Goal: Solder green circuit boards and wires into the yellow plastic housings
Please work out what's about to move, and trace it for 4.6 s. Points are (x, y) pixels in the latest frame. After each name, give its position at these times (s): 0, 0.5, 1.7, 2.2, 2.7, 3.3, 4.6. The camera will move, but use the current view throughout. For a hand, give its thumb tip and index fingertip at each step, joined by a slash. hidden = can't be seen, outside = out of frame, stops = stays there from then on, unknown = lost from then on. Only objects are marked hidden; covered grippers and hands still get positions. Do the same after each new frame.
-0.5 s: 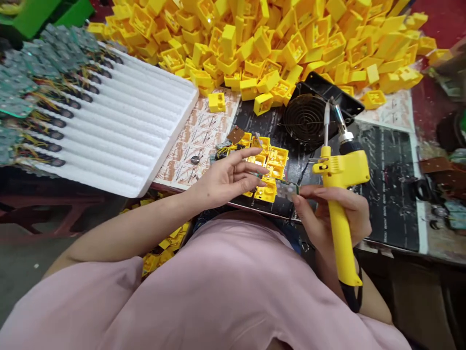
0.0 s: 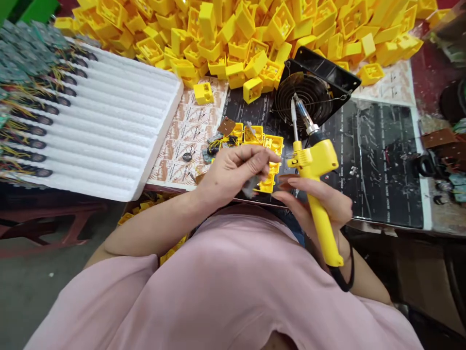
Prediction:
yellow soldering gun: (315, 180) (358, 209) hidden (328, 210) (335, 212) (336, 212) (323, 222)
left hand: (277, 150)/(280, 166) (252, 179)/(247, 186) (254, 179)/(249, 182) (250, 176)/(251, 181) (253, 174)/(249, 182) (256, 178)/(253, 187) (252, 177)/(244, 186)
right hand: (275, 191)/(286, 183) (363, 212)/(360, 184) unknown

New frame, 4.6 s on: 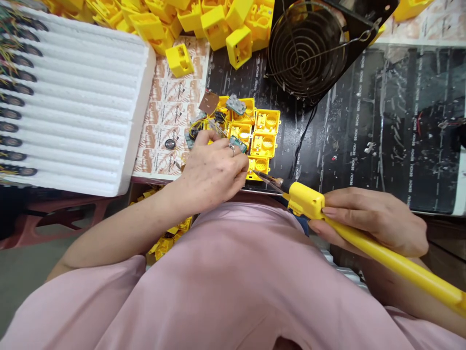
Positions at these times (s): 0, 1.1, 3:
yellow soldering gun: (324, 214) (335, 197) hidden
left hand: (242, 163)/(235, 173) (234, 175)/(233, 176) (244, 178)/(243, 166)
right hand: (306, 217)/(322, 218) (317, 196)/(355, 171) unknown

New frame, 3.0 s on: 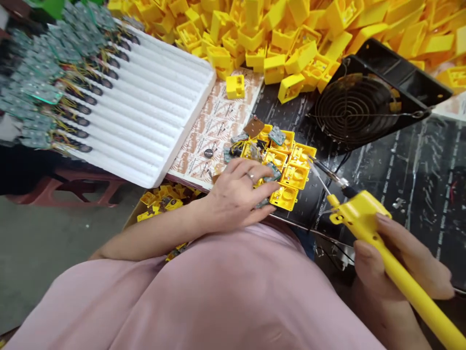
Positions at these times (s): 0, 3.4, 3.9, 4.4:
yellow soldering gun: hidden hidden (384, 216) (437, 217)

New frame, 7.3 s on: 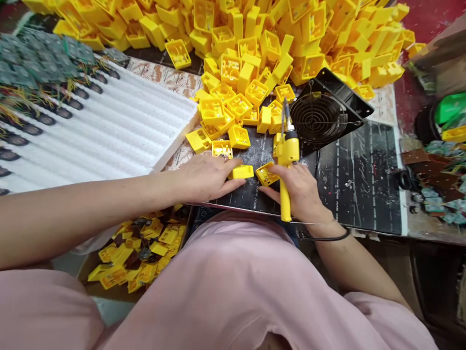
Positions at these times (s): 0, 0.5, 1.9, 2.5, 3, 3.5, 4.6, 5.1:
yellow soldering gun: (285, 160) (284, 169) (292, 144) (293, 154) (282, 149) (290, 152) hidden (298, 177)
white foam tray of circuit boards: (87, 131) (87, 131) (87, 131) (87, 131) (87, 131) (87, 131) (107, 143) (113, 147)
yellow plastic housing: (242, 172) (242, 183) (240, 186) stops
yellow plastic housing: (267, 174) (267, 186) (260, 196) stops
yellow plastic housing: (239, 137) (239, 137) (254, 160) (255, 171) stops
yellow plastic housing: hidden (286, 142) (280, 163) (275, 169) (273, 169) (276, 171) stops
yellow plastic housing: hidden hidden hidden hidden hidden (228, 121) (234, 155) (234, 155)
left hand: (240, 179)/(238, 166) (232, 182)/(248, 173) (247, 156)/(251, 149) (250, 153)/(233, 157) (204, 166)/(207, 175) (232, 134)/(236, 111) outside outside/(56, 169)
right hand: (262, 186)/(268, 174) (269, 195)/(266, 184) (276, 164)/(279, 154) (274, 178)/(276, 163) (260, 172)/(259, 161) (267, 172)/(267, 162) unknown

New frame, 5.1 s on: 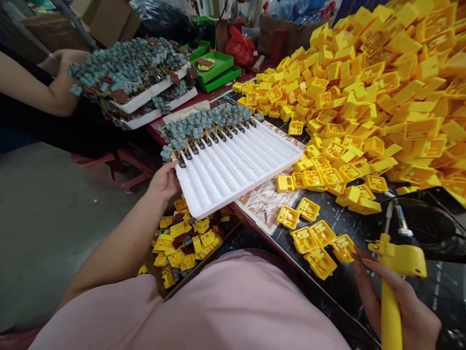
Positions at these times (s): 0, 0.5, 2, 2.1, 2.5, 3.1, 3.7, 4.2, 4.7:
yellow soldering gun: (393, 270) (397, 275) hidden hidden (388, 276) (369, 246) (358, 247) (389, 267) (343, 227)
white foam tray of circuit boards: (229, 160) (227, 143) (227, 122) stops
yellow plastic housing: (304, 239) (304, 239) (304, 239) (304, 239) (304, 239) (304, 239) (313, 241) stops
yellow plastic housing: (320, 262) (320, 262) (320, 262) (320, 262) (320, 262) (320, 262) (333, 256) stops
yellow plastic housing: (344, 249) (344, 249) (344, 249) (344, 249) (344, 249) (345, 244) (345, 238) (349, 242) (349, 242)
yellow plastic housing: (308, 209) (308, 209) (308, 209) (308, 209) (308, 209) (308, 209) (311, 219) (309, 214) (309, 214)
green and brown circuit board with speaker: hidden hidden (240, 171) (240, 172) (250, 149) (260, 172) (269, 196) (269, 193) (298, 213)
left hand: (181, 154)/(202, 160) (175, 141)/(196, 136) (239, 179)/(242, 177) (233, 171)/(238, 171) (244, 149)/(243, 150) (289, 207)/(296, 203) (317, 242)/(324, 222) (268, 198)/(265, 197) (306, 219)/(290, 215)
right hand: (352, 262)/(371, 249) (355, 269)/(361, 256) unknown

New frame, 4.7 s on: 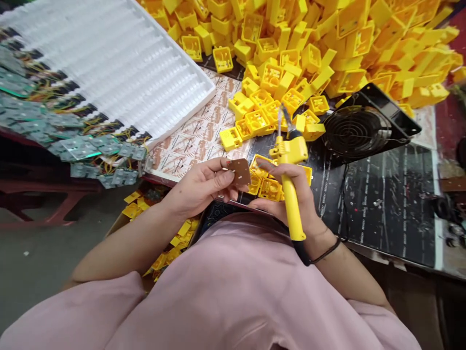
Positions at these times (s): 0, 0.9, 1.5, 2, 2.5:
yellow soldering gun: (290, 165) (300, 169) (318, 171) (361, 193) (304, 191)
green and brown circuit board with speaker: (239, 172) (273, 182) hidden hidden hidden
left hand: (245, 176)/(237, 176) (258, 192)/(262, 174) (246, 164)/(244, 166) (247, 158)/(246, 160) (248, 159)/(246, 162)
right hand: (248, 207)/(270, 176) (259, 188)/(272, 165) (278, 189)/(283, 181) (375, 190)/(377, 174) (291, 196)/(302, 197)

